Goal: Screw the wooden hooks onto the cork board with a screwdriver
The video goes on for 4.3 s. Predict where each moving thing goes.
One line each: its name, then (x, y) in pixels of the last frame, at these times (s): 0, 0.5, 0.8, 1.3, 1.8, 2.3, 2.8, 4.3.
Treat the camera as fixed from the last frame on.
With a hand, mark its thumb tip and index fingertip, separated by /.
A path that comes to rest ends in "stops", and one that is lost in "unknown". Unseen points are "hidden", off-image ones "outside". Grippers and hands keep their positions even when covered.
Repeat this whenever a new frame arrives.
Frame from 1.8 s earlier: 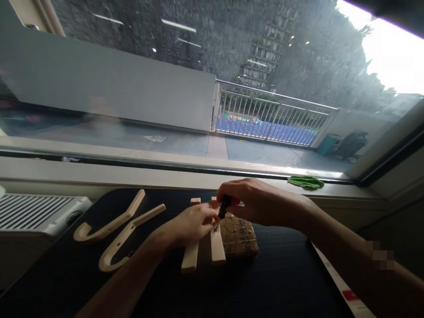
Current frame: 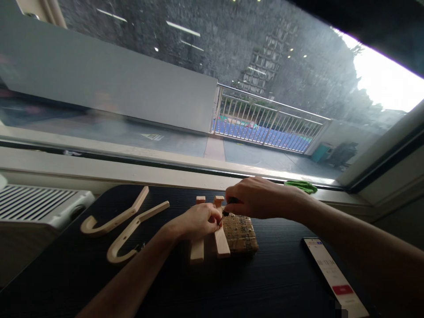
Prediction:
right hand: (233, 208)/(232, 208) (229, 210)/(230, 206) (232, 207)/(231, 205) (232, 205)/(228, 205) (237, 207)/(229, 209) (233, 207)/(224, 203) (231, 206)/(230, 203) (228, 203)/(236, 204)

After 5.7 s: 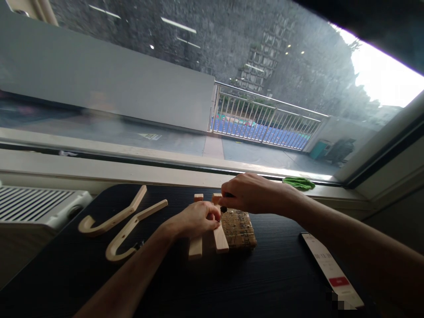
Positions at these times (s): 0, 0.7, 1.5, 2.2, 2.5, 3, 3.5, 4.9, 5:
right hand: (223, 202)/(234, 205) (223, 202)/(225, 205) (234, 211)/(230, 213) (231, 210)/(228, 214) (231, 211)/(227, 214) (232, 210)/(227, 215) (232, 211)/(228, 215) (228, 207)/(217, 209) (227, 207)/(219, 210)

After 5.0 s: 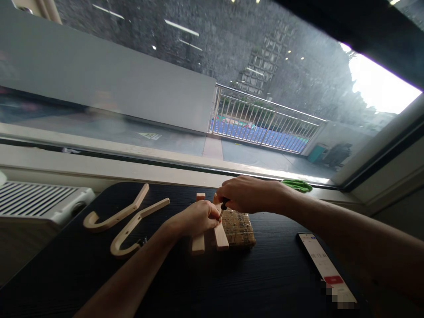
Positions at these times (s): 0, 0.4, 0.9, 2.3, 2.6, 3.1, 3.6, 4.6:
right hand: (229, 205)/(221, 207) (224, 206)/(228, 205) (227, 205)/(226, 203) (226, 209)/(225, 199) (229, 207)/(224, 201) (224, 203)/(231, 205) (232, 203)/(229, 203) (232, 204)/(231, 206)

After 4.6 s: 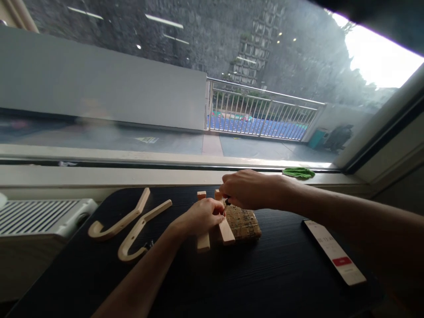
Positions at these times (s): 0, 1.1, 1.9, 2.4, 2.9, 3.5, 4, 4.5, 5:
right hand: (232, 199)/(232, 201) (240, 204)/(233, 202) (238, 201)/(229, 201) (234, 205)/(234, 202) (234, 196)/(227, 203) (232, 199)/(228, 202) (230, 202)/(232, 203) (232, 197)/(231, 203) (229, 198)/(230, 203)

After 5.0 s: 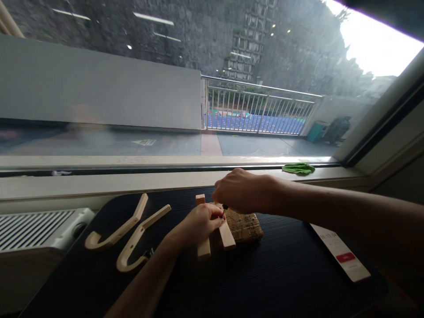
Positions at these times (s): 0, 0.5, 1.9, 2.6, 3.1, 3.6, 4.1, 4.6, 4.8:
right hand: (227, 202)/(228, 207) (222, 207)/(225, 211) (227, 207)/(229, 212) (228, 205)/(225, 211) (230, 212)/(228, 213) (226, 207)/(230, 211) (229, 206)/(228, 210) (232, 212)/(233, 213) (234, 210)/(228, 212)

